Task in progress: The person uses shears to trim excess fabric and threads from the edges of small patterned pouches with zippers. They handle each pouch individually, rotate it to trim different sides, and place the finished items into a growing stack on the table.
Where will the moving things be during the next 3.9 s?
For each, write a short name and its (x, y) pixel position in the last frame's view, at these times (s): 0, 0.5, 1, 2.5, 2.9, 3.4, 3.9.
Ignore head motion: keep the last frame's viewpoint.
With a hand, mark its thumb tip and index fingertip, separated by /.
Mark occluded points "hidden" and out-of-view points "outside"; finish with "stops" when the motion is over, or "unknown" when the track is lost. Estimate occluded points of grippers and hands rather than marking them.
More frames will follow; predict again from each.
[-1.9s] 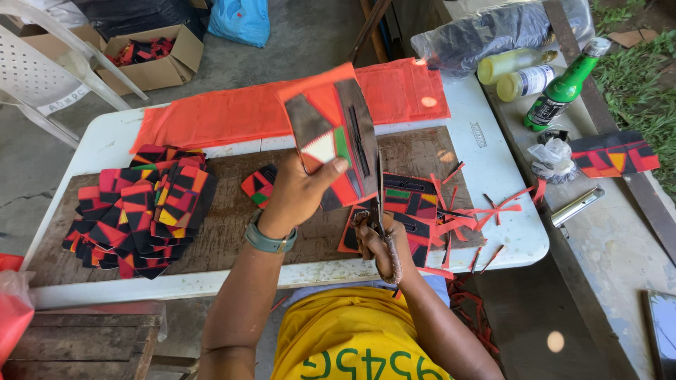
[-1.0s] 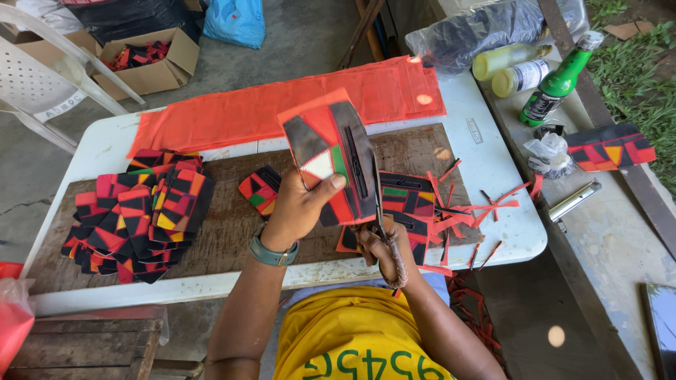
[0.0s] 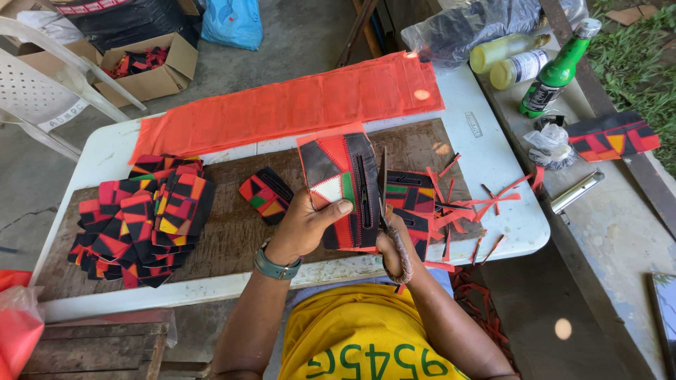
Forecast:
large metal shears with wrapped handles: (384, 217) (382, 222) (384, 218) (387, 202) (389, 204) (392, 207) (396, 208)
patchwork zipper pouch with white triangle: (340, 190) (342, 192) (345, 204) (331, 154) (334, 155) (338, 178) (342, 191)
left hand: (348, 205)/(354, 188) (345, 205)/(352, 186) (345, 218)/(355, 203) (364, 163)/(366, 152) (367, 161)/(364, 149) (365, 188)/(371, 181) (371, 198)/(373, 190)
right hand: (367, 226)/(359, 212) (368, 232)/(364, 233) (362, 225)/(358, 229) (372, 214)/(371, 205) (373, 212)/(368, 216) (376, 217)/(372, 212) (380, 219)/(373, 202)

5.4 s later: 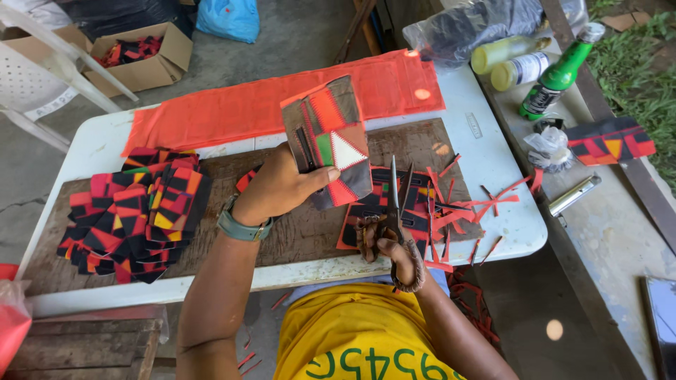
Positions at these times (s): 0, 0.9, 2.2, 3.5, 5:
large metal shears with wrapped handles: (394, 216) (379, 221) (381, 226) (387, 222) (402, 208)
patchwork zipper pouch with white triangle: (327, 144) (324, 144) (329, 149) (351, 183) (372, 216)
left hand: (333, 173)/(334, 151) (336, 171)/(335, 155) (338, 177)/(336, 161) (351, 193)/(351, 185) (366, 199)/(365, 178)
right hand: (382, 242)/(372, 241) (362, 242)/(357, 229) (365, 236)/(360, 235) (370, 231)/(369, 227) (380, 216)/(371, 200)

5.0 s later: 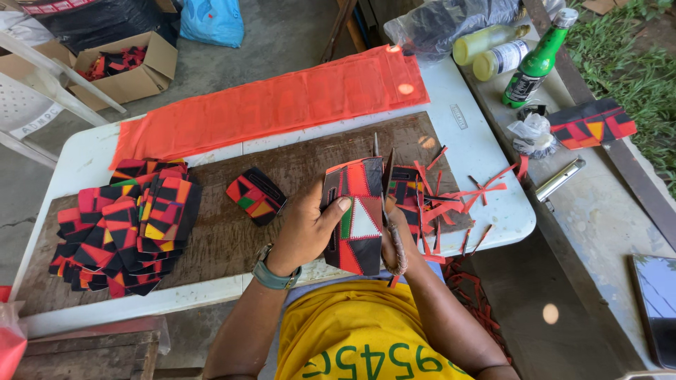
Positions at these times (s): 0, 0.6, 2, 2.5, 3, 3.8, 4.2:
large metal shears with wrapped handles: (384, 206) (401, 192) (374, 204) (369, 201) (369, 205) (379, 202) (380, 200)
patchwork zipper pouch with white triangle: (354, 215) (334, 230) (305, 169) (306, 168) (302, 166) (320, 177) (320, 173)
left hand: (347, 199)/(345, 178) (337, 216)/(345, 190) (340, 168)/(346, 156) (340, 170)/(349, 157) (337, 172)/(338, 161) (348, 185)/(350, 178) (350, 184)/(355, 180)
right hand: (364, 215)/(354, 200) (382, 222)/(374, 226) (357, 224)/(354, 216) (354, 214)/(353, 206) (354, 213)/(353, 217) (360, 212)/(358, 208) (360, 210)/(358, 217)

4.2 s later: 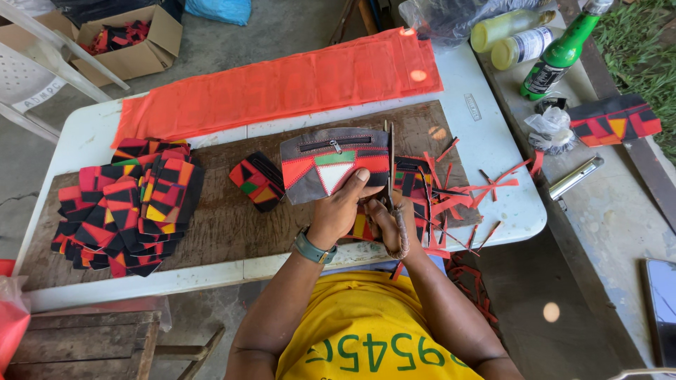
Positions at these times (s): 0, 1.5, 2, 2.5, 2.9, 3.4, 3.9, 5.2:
large metal shears with wrapped handles: (392, 192) (434, 164) (463, 190) (386, 208) (378, 195) (379, 193) (380, 194) (391, 198)
patchwork zipper pouch with white triangle: (335, 164) (257, 188) stops
patchwork zipper pouch with yellow stripe: (372, 223) (391, 184) (394, 132) (351, 104) (334, 110) (338, 112) (338, 114) (364, 139)
patchwork zipper pouch with small yellow patch: (410, 177) (424, 141) (448, 107) (451, 78) (422, 81) (426, 82) (427, 86) hidden
left hand: (362, 175)/(368, 170) (389, 209)/(383, 188) (382, 145)/(374, 153) (351, 126)/(352, 106) (336, 132)/(334, 111) (338, 135)/(337, 119) (340, 135)/(336, 121) (358, 145)/(356, 126)
right hand: (372, 202)/(369, 209) (413, 169)/(408, 186) (444, 211)/(435, 229) (369, 227)/(367, 209) (362, 210)/(360, 197) (362, 206)/(363, 206) (363, 207)/(363, 217) (369, 204)/(365, 211)

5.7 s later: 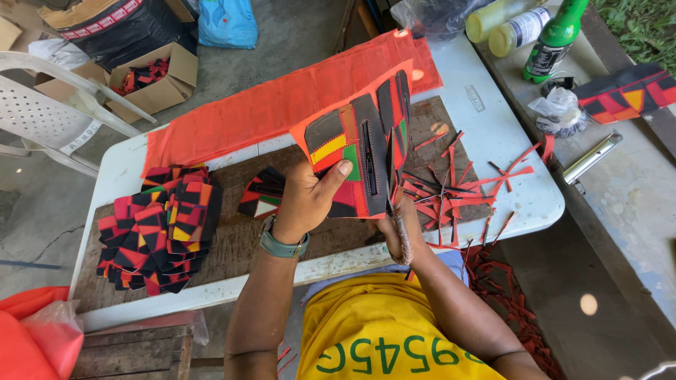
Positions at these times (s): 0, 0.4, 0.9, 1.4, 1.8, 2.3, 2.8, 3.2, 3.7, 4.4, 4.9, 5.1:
large metal shears with wrapped handles: (393, 201) (396, 198) (399, 194) (397, 192) (403, 186) (387, 190) (408, 216) (407, 178) (422, 148) (390, 191) (383, 198) (382, 196)
patchwork zipper pouch with yellow stripe: (343, 158) (348, 156) (353, 170) (353, 170) (360, 178) (347, 179) (342, 181) (354, 191) (350, 215) (314, 147) stops
patchwork zipper pouch with small yellow patch: (397, 127) (395, 132) (425, 136) (416, 139) (433, 144) (389, 151) stops
left hand: (348, 164)/(348, 148) (349, 161)/(352, 147) (356, 176)/(360, 168) (354, 171)/(356, 146) (363, 180)/(367, 158) (349, 179)/(351, 160) (342, 182)/(345, 175) (355, 191)/(355, 184) (346, 207)/(357, 193) (350, 155)/(349, 145) stops
right hand: (368, 206)/(370, 209) (369, 210)/(370, 217) (378, 205)/(373, 181) (375, 203)/(372, 199) (387, 196)/(380, 192) (377, 207)/(382, 224) (382, 240)/(387, 246) (399, 154)/(397, 154) (395, 180)/(388, 175) (379, 212)/(372, 203) (367, 210)/(369, 208) (368, 208)/(368, 210)

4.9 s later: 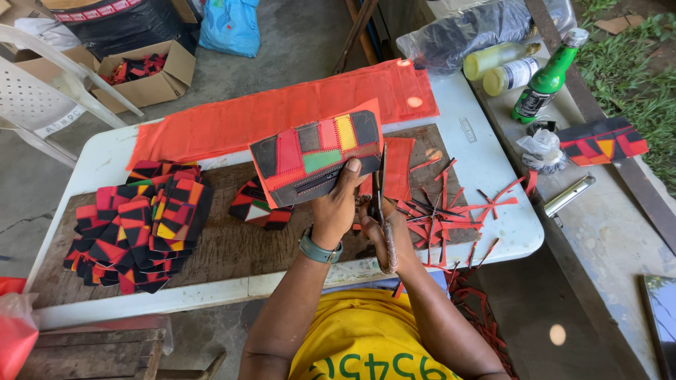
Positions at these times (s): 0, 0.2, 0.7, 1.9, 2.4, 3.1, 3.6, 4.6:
large metal shears with wrapped handles: (379, 208) (378, 206) (379, 203) (392, 194) (375, 215) (381, 211) (381, 211) (388, 220)
patchwork zipper pouch with yellow stripe: (318, 156) (319, 156) (322, 161) (333, 159) (328, 131) (328, 140) (337, 131) (354, 172)
left hand: (353, 164)/(355, 154) (354, 163)/(357, 156) (356, 169)/(363, 162) (355, 179)/(358, 163) (337, 162)/(337, 151) (341, 169)/(342, 158) (344, 161)/(345, 144) (354, 181)/(357, 171)
right hand: (363, 218)/(364, 216) (364, 216)/(363, 219) (364, 214)/(363, 223) (375, 213)/(365, 224) (360, 229)/(356, 218) (362, 222)/(363, 226) (366, 222)/(363, 226) (370, 229)/(369, 231)

